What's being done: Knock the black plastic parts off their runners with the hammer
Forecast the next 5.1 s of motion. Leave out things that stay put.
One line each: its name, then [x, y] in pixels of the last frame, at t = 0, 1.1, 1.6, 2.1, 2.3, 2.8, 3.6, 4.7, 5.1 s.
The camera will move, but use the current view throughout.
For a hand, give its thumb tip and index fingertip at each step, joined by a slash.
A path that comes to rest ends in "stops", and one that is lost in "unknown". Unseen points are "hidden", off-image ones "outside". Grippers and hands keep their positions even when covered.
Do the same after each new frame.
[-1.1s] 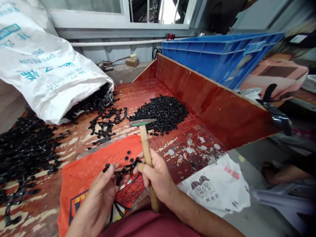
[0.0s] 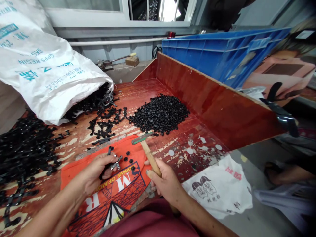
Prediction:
wooden-handled hammer: [153, 162] [146, 160] [148, 154] [149, 149] [152, 157] [150, 159] [144, 157] [153, 152] [157, 154]
black plastic runner: [111, 165] [114, 163] [112, 162] [106, 154] [111, 153] [115, 152] [114, 153] [83, 144] hidden
left hand: [121, 158]/[114, 165] [125, 157]/[119, 163] [124, 159]/[120, 162] [118, 154]/[116, 152] [121, 152]/[116, 150] [126, 151]/[120, 148] [125, 151]/[120, 151] [72, 152]/[65, 147] [61, 138]/[58, 139]
right hand: [149, 172]/[145, 165] [155, 169]/[145, 152] unknown

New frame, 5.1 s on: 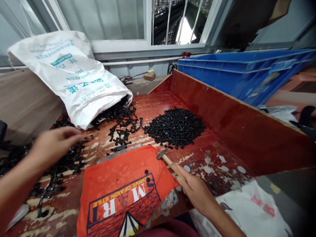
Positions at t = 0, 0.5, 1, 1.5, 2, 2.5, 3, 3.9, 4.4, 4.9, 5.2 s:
wooden-handled hammer: [173, 167] [174, 168] [175, 169] [175, 170] [175, 171] [175, 171] [174, 171] [171, 178] [172, 176] [164, 180] [165, 179]
black plastic runner: [121, 137] [124, 137] [120, 152] [133, 182] [135, 171] [134, 171] [134, 168] [134, 169] [133, 166] stops
left hand: [91, 142]/[88, 142] [117, 145]/[125, 140] [122, 152]/[124, 147] [143, 179]/[138, 177] [147, 168]/[140, 170] [145, 167]/[139, 169] [148, 167]/[139, 171] [146, 167]/[138, 171] stops
right hand: [180, 175]/[172, 160] [180, 175]/[173, 163] [180, 177]/[171, 161] [179, 178]/[172, 166] [179, 180]/[172, 166] [179, 180]/[172, 165] [180, 177]/[172, 166] [179, 186]/[171, 166] [181, 186]/[171, 167] [175, 188]/[167, 169] [174, 188]/[166, 169]

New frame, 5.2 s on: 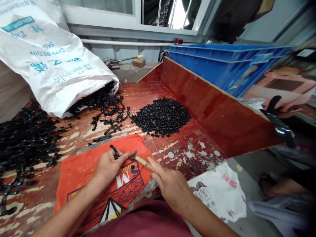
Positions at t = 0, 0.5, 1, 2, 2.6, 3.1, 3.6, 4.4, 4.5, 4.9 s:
wooden-handled hammer: [149, 166] [166, 153] [175, 161] [175, 161] [175, 161] [175, 161] [175, 161] [165, 164] [158, 168] [159, 171]
black plastic runner: [117, 155] [112, 158] [114, 168] [119, 178] [121, 178] [118, 177] [122, 178] stops
left hand: [129, 155]/[123, 159] [126, 152]/[119, 158] [124, 161]/[119, 168] [127, 167]/[127, 174] [131, 168]/[128, 180] [128, 167]/[125, 175] [131, 169]/[126, 181] [129, 172]/[125, 182] [129, 172]/[125, 182] [130, 168]/[126, 181]
right hand: [158, 173]/[151, 156] [169, 159]/[162, 148] [146, 161]/[141, 158] [139, 168]/[137, 167] [134, 168]/[134, 168] [133, 168]/[133, 170] [134, 167]/[133, 170] [176, 174]/[166, 157] [172, 181]/[161, 161] [168, 186]/[158, 167]

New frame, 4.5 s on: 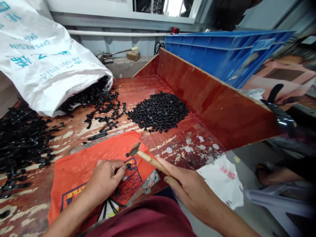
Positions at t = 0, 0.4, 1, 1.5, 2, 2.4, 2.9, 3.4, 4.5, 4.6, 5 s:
wooden-handled hammer: [156, 164] [156, 167] [147, 173] [156, 158] [150, 162] stops
black plastic runner: [118, 173] [118, 175] [119, 175] [109, 158] [110, 152] [110, 150] [112, 152] [116, 153] [114, 155] [113, 156] [116, 157]
left hand: [126, 169]/[122, 179] [126, 165]/[123, 179] [127, 165]/[123, 177] [121, 155]/[117, 156] [116, 150]/[113, 157] [119, 147]/[116, 155] [124, 149]/[118, 156] [128, 150]/[118, 159] [126, 149]/[117, 161] [125, 150]/[115, 163] [128, 152]/[119, 163]
right hand: [169, 177]/[158, 157] [165, 182]/[155, 163] [162, 186]/[150, 167] [163, 169]/[157, 153] [161, 173]/[151, 156] [161, 172]/[150, 154] [161, 171]/[150, 154] [161, 172]/[151, 155] [161, 171]/[149, 156] stops

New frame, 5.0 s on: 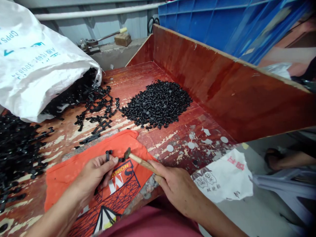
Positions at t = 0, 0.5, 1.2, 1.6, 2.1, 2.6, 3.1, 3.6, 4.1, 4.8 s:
wooden-handled hammer: [147, 165] [148, 165] [151, 162] [152, 165] [145, 168] [152, 158] [151, 161] [162, 155] stops
black plastic runner: [107, 164] [108, 161] [108, 161] [110, 161] [109, 162] [110, 159] [114, 159] [105, 168] [104, 182] [86, 195]
left hand: [121, 157]/[112, 169] [123, 157]/[114, 168] [121, 157]/[113, 167] [120, 158]/[117, 165] [120, 158]/[115, 166] [120, 157]/[115, 166] [122, 157]/[116, 166] [117, 158]/[111, 173] [109, 173]/[105, 185] [98, 187]/[97, 178]
right hand: [160, 177]/[147, 160] [159, 176]/[147, 161] [162, 175]/[149, 157] [163, 179]/[150, 160] [160, 179]/[147, 160] [162, 176]/[151, 154] [161, 170]/[151, 152] [135, 159]/[128, 156] [111, 176]/[114, 170] [110, 190]/[105, 187]

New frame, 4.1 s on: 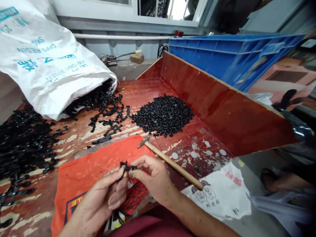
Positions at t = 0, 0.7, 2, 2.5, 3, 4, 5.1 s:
black plastic runner: [121, 178] [107, 187] hidden hidden outside [30, 226] [73, 202]
handful of small black plastic parts: hidden hidden hidden hidden [159, 122] [108, 170] [95, 169]
left hand: [125, 170]/[121, 181] [120, 180]/[114, 174] unknown
right hand: [129, 172]/[130, 167] [127, 185]/[124, 181] [120, 225]/[120, 211] [175, 142]/[178, 130] [157, 120]/[158, 115] [126, 169]/[122, 170] [97, 192]/[97, 191]

